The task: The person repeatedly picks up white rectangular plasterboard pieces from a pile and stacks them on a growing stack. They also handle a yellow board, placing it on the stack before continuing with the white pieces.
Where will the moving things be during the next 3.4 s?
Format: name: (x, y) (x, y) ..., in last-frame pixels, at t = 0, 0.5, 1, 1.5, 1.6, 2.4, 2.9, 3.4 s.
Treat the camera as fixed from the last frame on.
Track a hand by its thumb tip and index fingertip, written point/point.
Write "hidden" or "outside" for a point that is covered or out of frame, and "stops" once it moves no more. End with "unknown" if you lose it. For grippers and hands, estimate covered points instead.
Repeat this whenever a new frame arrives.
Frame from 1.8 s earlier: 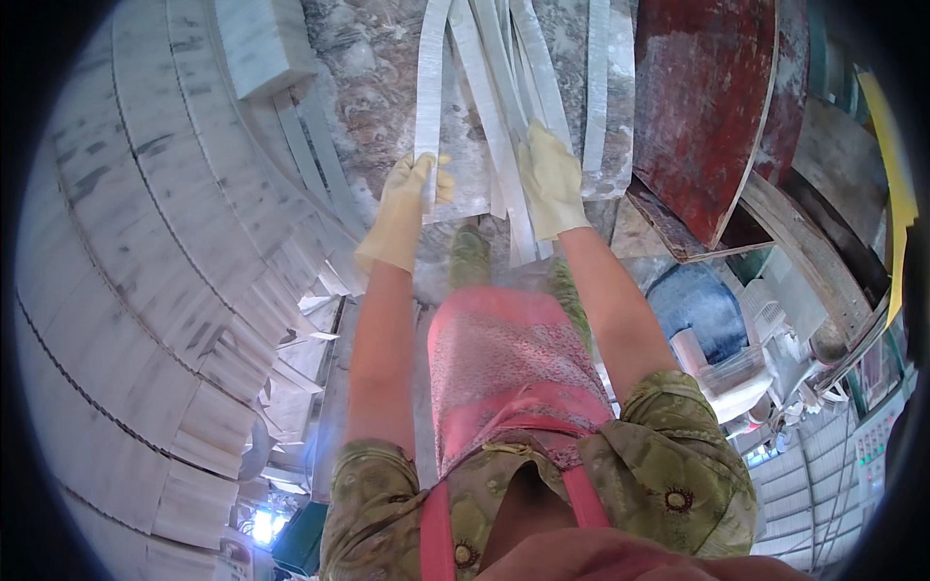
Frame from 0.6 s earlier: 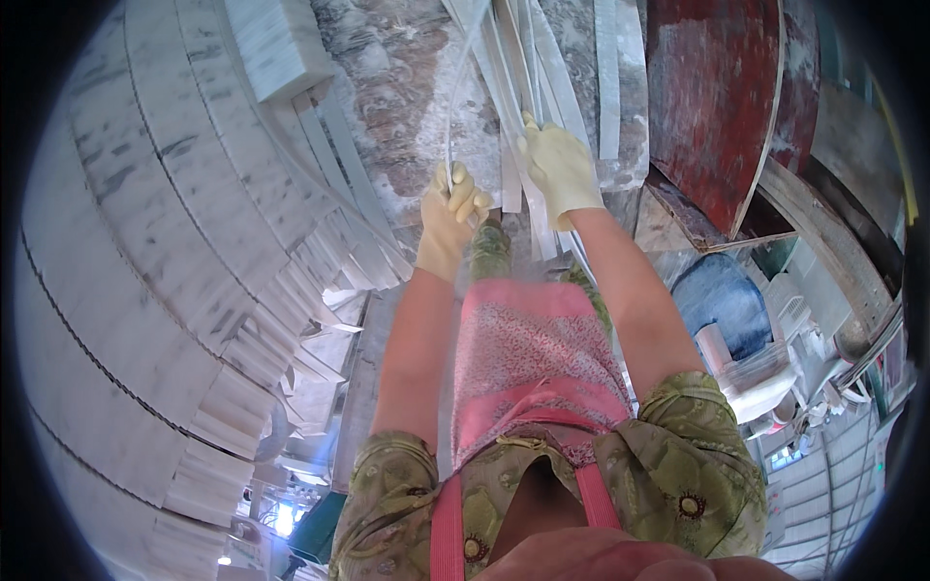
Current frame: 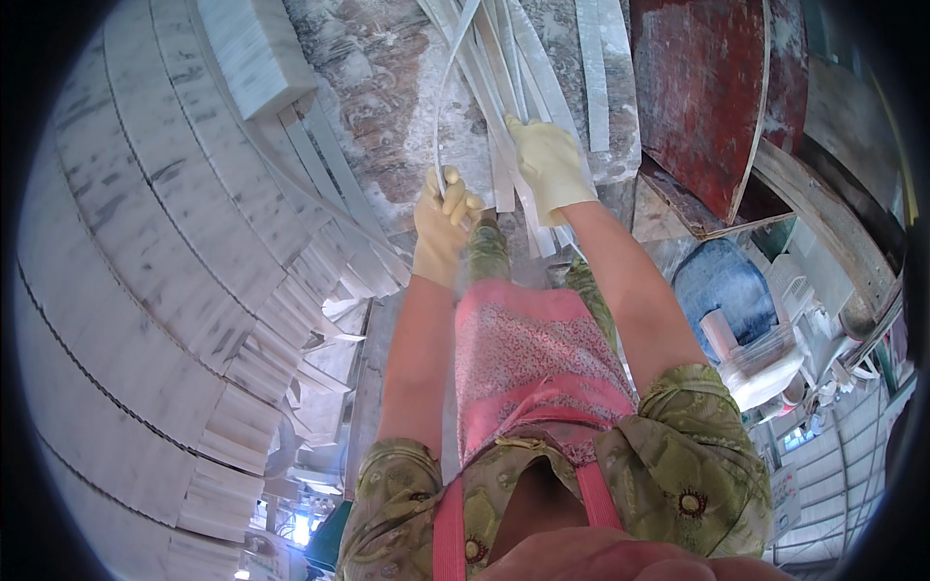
long thin white strip: (450, 65) (470, 28) (468, 59) (481, 51) (497, 55) (527, 357) (397, 504) outside
long thin white strip: hidden hidden (521, 79) (516, 124) (532, 153) (490, 225) (404, 516) outside
left hand: (435, 175)/(449, 175) (435, 170)/(455, 174) (433, 163)/(459, 173) (447, 172)/(475, 184) (466, 185)/(493, 197) (485, 464)/(493, 440) (392, 548)/(394, 520) (317, 555)/(315, 539)
right hand: (515, 131)/(522, 129) (531, 127)/(530, 92) (526, 105)/(535, 100) (522, 99)/(519, 99) (522, 100)/(511, 104) (552, 213)/(461, 220) unknown

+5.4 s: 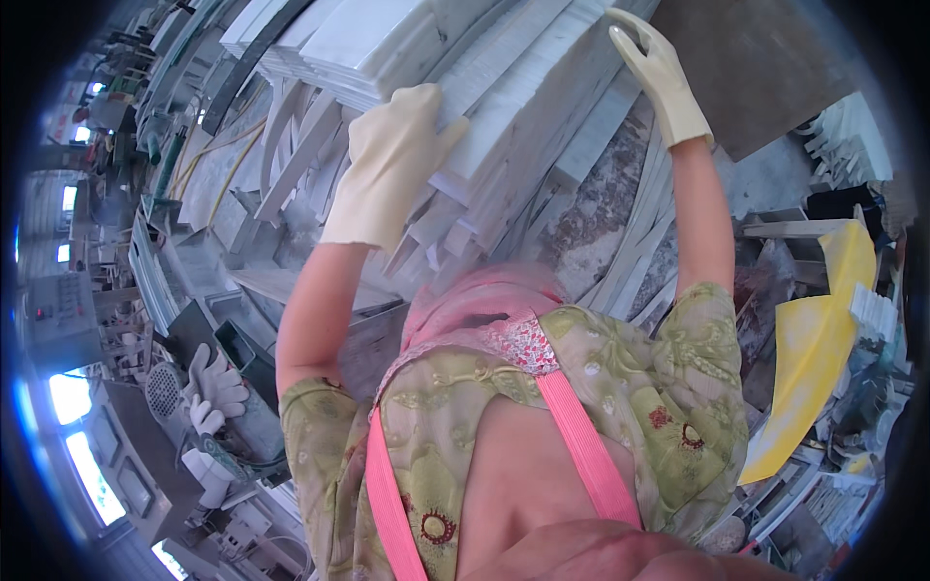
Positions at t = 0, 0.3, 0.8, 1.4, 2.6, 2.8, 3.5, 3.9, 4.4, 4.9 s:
long thin white strip: (509, 41) (504, 47) (532, 21) (529, 19) (470, 73) stops
long thin white strip: (514, 46) (525, 45) (544, 43) (544, 43) (531, 38) (536, 42) (535, 61) (537, 61) (524, 80) (529, 73)
left hand: (462, 129)/(434, 100) (475, 100)/(439, 96) (485, 163)/(446, 162) (454, 170)/(445, 119) (360, 191)/(381, 149) (396, 168)/(417, 129) (393, 165)/(390, 122) (441, 190)/(451, 162) (410, 166)/(414, 140) (434, 229)/(435, 207)
right hand: (609, 31)/(608, 12) (632, 44)/(631, 19) (542, 38)/(545, 20) (553, 19)/(557, 8) (567, 20)/outside (566, 19)/outside (561, 14)/(564, 3) (547, 14)/(566, 9) (506, 39)/(524, 28) (557, 31)/(559, 4)

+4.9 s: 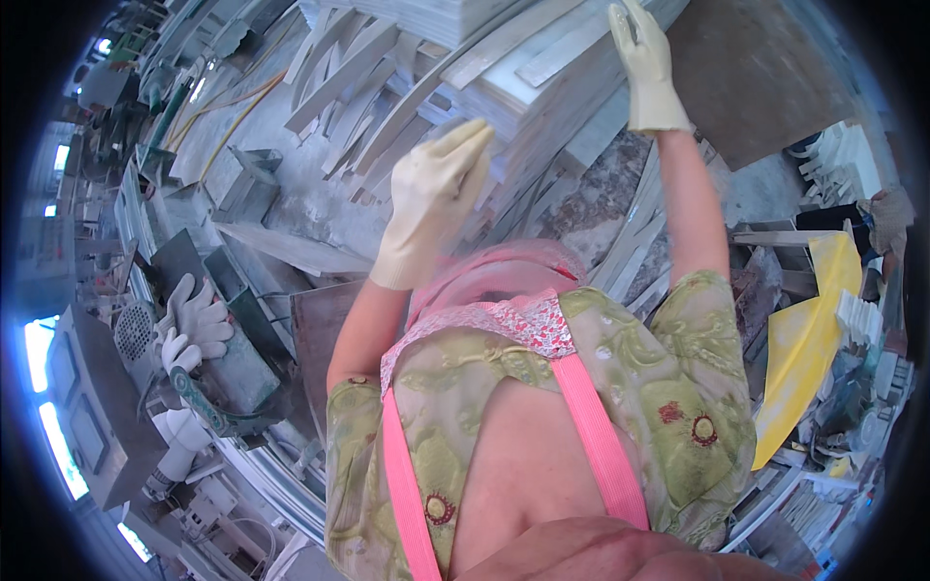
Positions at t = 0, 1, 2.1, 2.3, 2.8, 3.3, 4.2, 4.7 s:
left hand: (481, 153)/(488, 130) (510, 188)/(522, 169) (669, 426)/(657, 428) (670, 466)/(661, 458) (647, 550)/(647, 543) outside (738, 497)/(736, 487) (750, 508)/(751, 496)
right hand: (609, 9)/outside (594, 8)/outside (655, 396)/(645, 387) (662, 462)/(644, 455) (596, 537)/(588, 525) (634, 547)/(644, 550) (720, 537)/(734, 540) (717, 536)/(738, 534)

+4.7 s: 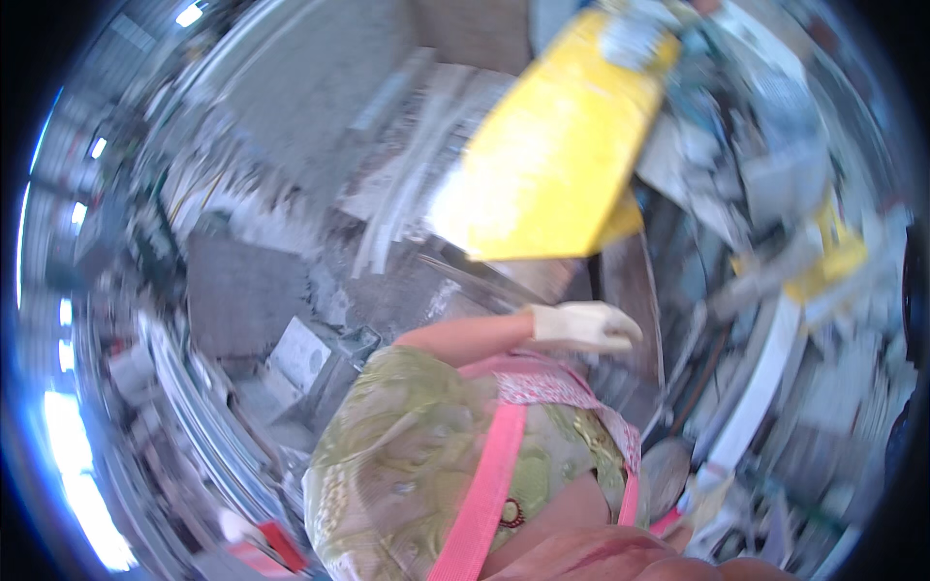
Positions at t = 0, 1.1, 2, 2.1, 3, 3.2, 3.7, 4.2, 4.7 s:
stack of white tiles: hidden (505, 175) (530, 184) (529, 181) (537, 204) (542, 196) (514, 188) (525, 197) (520, 187)
small batch of white tiles: hidden (727, 458) (761, 413) (761, 408) (569, 201) (553, 191) hidden hidden hidden
small batch of white tiles: hidden hidden hidden hidden hidden hidden (763, 399) (760, 391) (778, 357)
left hand: (628, 349)/(635, 335) (516, 163)/(506, 162) (550, 190)/(528, 176) (547, 187)/(527, 175) (555, 189)/(544, 204) (568, 189)/(546, 198) (540, 174)/(523, 171) (541, 189)/(524, 172) (540, 187)/(509, 168)
right hand: (693, 480)/(739, 467) (707, 475)/(733, 465) (729, 443)/(759, 418) (732, 437)/(761, 414) (553, 192)/(555, 180) (561, 214)/(567, 193) (753, 428)/(758, 423) (739, 407)/(767, 390) (760, 386)/(777, 362)

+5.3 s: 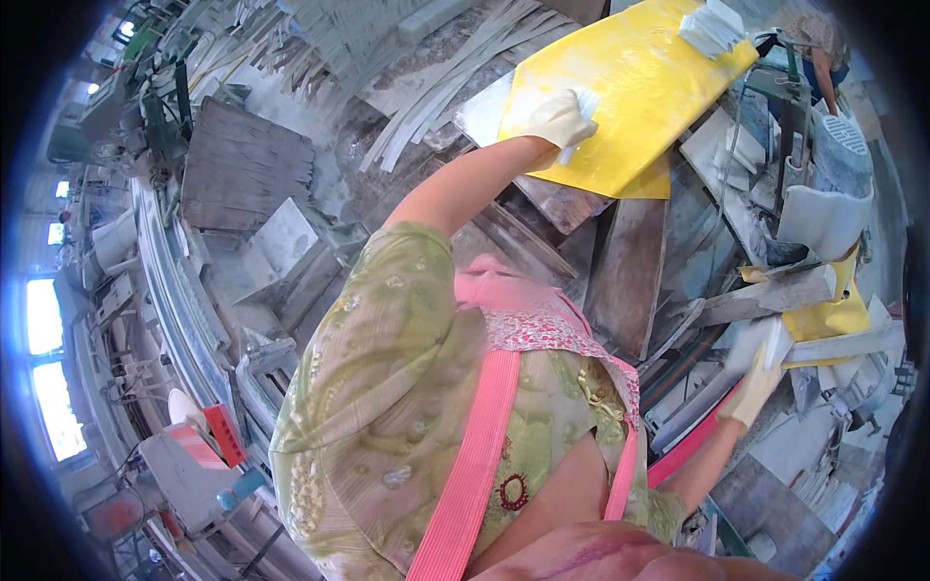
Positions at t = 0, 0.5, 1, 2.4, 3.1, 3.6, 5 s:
small batch of white tiles: (770, 344) (613, 142) hidden hidden hidden hidden hidden
small batch of white tiles: hidden hidden (775, 363) (740, 383) (740, 398) (736, 388) hidden
left hand: (592, 128)/(571, 112) (609, 129)/(582, 121) (586, 121)/(566, 93) (588, 125)/(568, 98) (596, 123)/(575, 95) (581, 120)/(567, 95) (598, 106)/(573, 90)
right hand: (762, 340)/(762, 336) (599, 128)/(603, 123) (695, 253)/(696, 242) (728, 378)/(741, 387) (711, 418)/(732, 417) (719, 399)/(747, 383) (641, 192)/(647, 189)

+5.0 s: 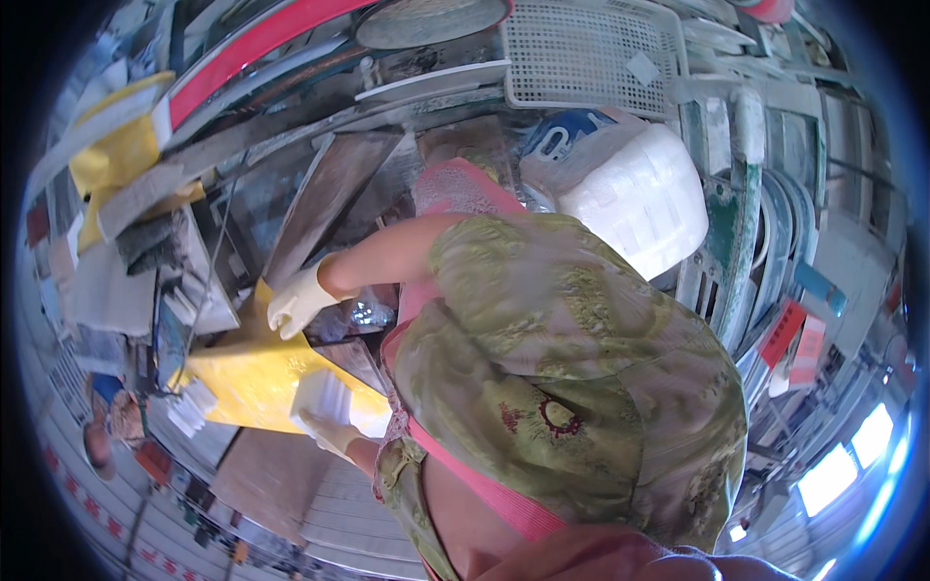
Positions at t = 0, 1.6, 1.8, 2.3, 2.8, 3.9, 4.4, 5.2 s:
stack of white tiles: (323, 398) (337, 396) (330, 397) (330, 393) (325, 388) (324, 390) (318, 393) (515, 479)
white rectangular tile: hidden (207, 90) (235, 65) (218, 60) (293, 370) hidden hidden hidden
left hand: (302, 402)/(316, 406) (323, 406)/(331, 422) (315, 407)/(325, 422) (318, 398)/(322, 409) (311, 386)/(329, 405) (316, 374)/(346, 424) (308, 384)/(331, 403) (525, 492)/(520, 475)
right hand: (285, 341)/(279, 328) (220, 95)/(199, 80) (264, 56)/(233, 54) (225, 64)/(245, 38) (301, 378)/(301, 360) (312, 386)/(302, 389) (304, 354)/(289, 363) (505, 490)/(486, 479)

